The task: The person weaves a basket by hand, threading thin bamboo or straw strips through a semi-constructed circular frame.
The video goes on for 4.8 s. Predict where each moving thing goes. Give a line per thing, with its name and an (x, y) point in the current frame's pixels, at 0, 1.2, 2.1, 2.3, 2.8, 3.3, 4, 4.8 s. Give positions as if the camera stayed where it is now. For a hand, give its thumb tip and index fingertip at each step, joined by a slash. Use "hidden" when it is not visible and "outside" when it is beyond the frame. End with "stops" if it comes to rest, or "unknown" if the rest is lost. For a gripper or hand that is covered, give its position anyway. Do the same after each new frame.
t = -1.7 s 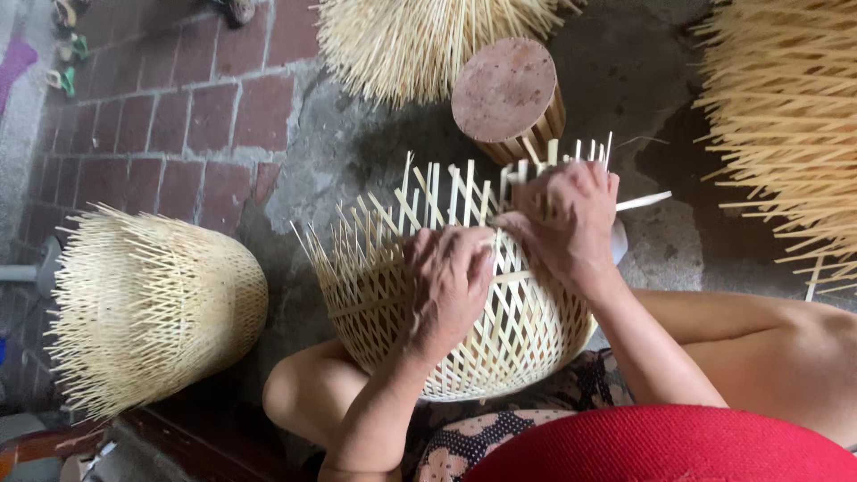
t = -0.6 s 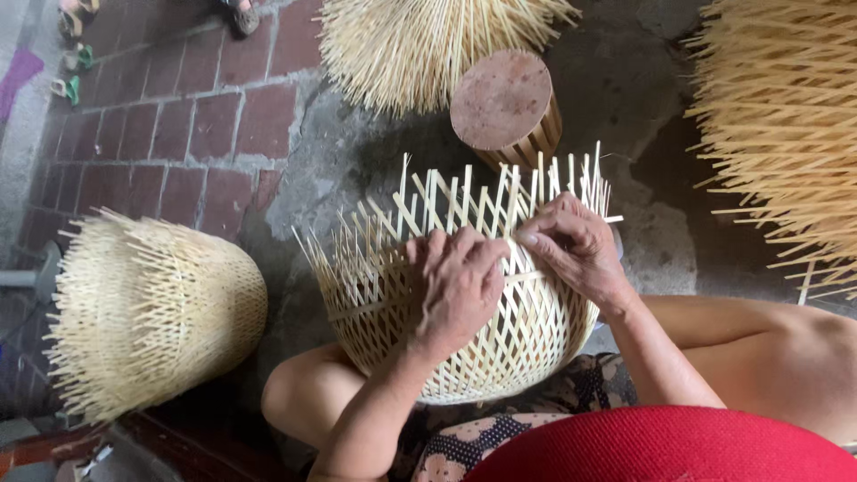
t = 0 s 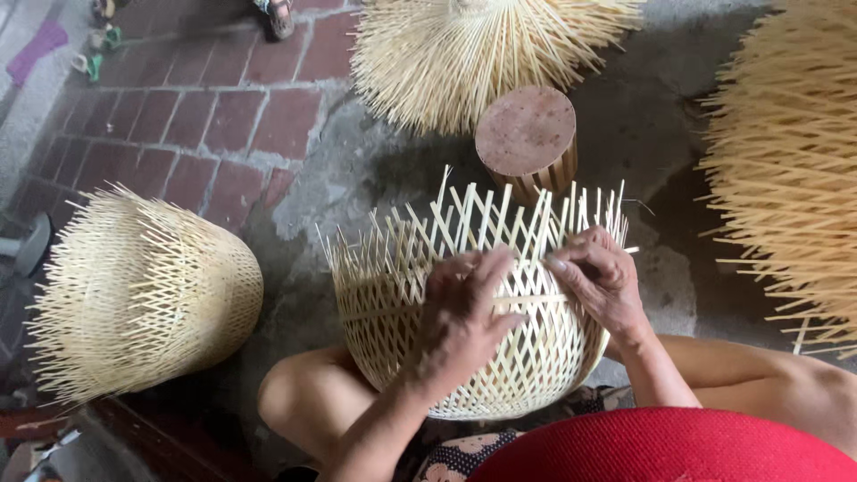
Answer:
open-lattice bamboo basket: (479, 305) (459, 302) (456, 303) (454, 307) (458, 310) (447, 310) (455, 310) (501, 292)
thin flat bamboo strip: (546, 261) (523, 251) (514, 241) (505, 244) (500, 251) (502, 259) (504, 259) (583, 239)
left hand: (526, 315)/(505, 252) (539, 312)/(522, 263) (531, 312)/(509, 260) (529, 312)/(505, 261) (539, 318)/(515, 269) (468, 319)/(444, 299) (451, 247)/(434, 228) (387, 255)/(353, 219)
right hand: (550, 267)/(547, 258) (512, 235)/(508, 229) (503, 230)/(499, 216) (494, 236)/(495, 221) (494, 241)/(490, 239) (485, 277)/(471, 260) (500, 253)/(488, 243) (684, 240)/(677, 237)

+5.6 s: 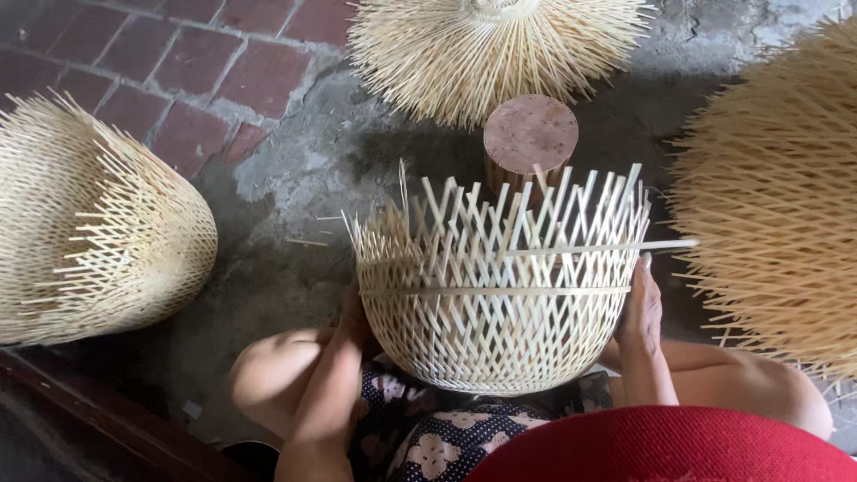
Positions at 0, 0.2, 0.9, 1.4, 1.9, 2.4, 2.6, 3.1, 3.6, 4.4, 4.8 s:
open-lattice bamboo basket: (498, 284) (503, 291) (499, 280) (482, 282) (469, 292) (471, 290) (476, 290) (475, 288) (480, 292) (489, 285) (490, 275)
thin flat bamboo strip: (589, 249) (599, 259) (544, 259) (590, 250) (564, 248) (579, 255) (573, 254) (583, 254) (591, 246) (565, 255) (584, 244)
left hand: (366, 247)/(352, 234) (352, 242)/(337, 232) (505, 296)/(474, 243) (505, 289)/(494, 251) (501, 292)/(486, 253) (500, 291)/(490, 252) (501, 290)/(487, 252) (499, 292)/(484, 253) (499, 290)/(482, 252) (504, 288)/(487, 251) (506, 277)/(492, 245)
right hand: (648, 255)/(619, 246) (653, 266)/(631, 257) (550, 267)/(565, 258) (566, 256)/(568, 238) (513, 244)/(517, 236) (554, 283)/(545, 270) (561, 256)/(570, 245) (600, 269)/(610, 256) (526, 235)/(543, 204) (574, 256)/(579, 246) (561, 309)/(564, 299)

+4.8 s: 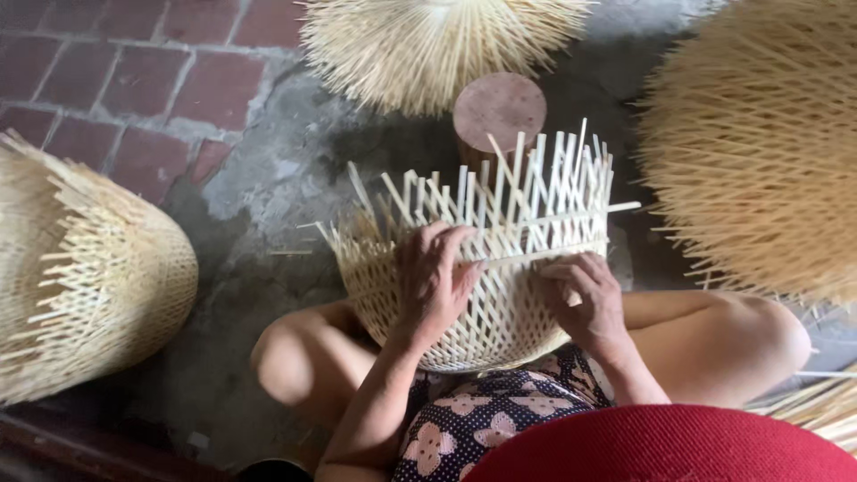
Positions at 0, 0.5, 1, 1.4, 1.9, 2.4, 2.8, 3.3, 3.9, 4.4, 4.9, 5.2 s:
right hand: (544, 284)/(545, 274) (539, 285)/(542, 276) (541, 280)/(548, 273) (538, 284)/(542, 278) (548, 264)/(553, 256) (522, 217)/(527, 208) (512, 210)/(513, 207) (502, 215)/(508, 212) (486, 220)/(483, 206) (482, 226)/(480, 200) (474, 220)/(476, 210) (474, 217)/(476, 174)

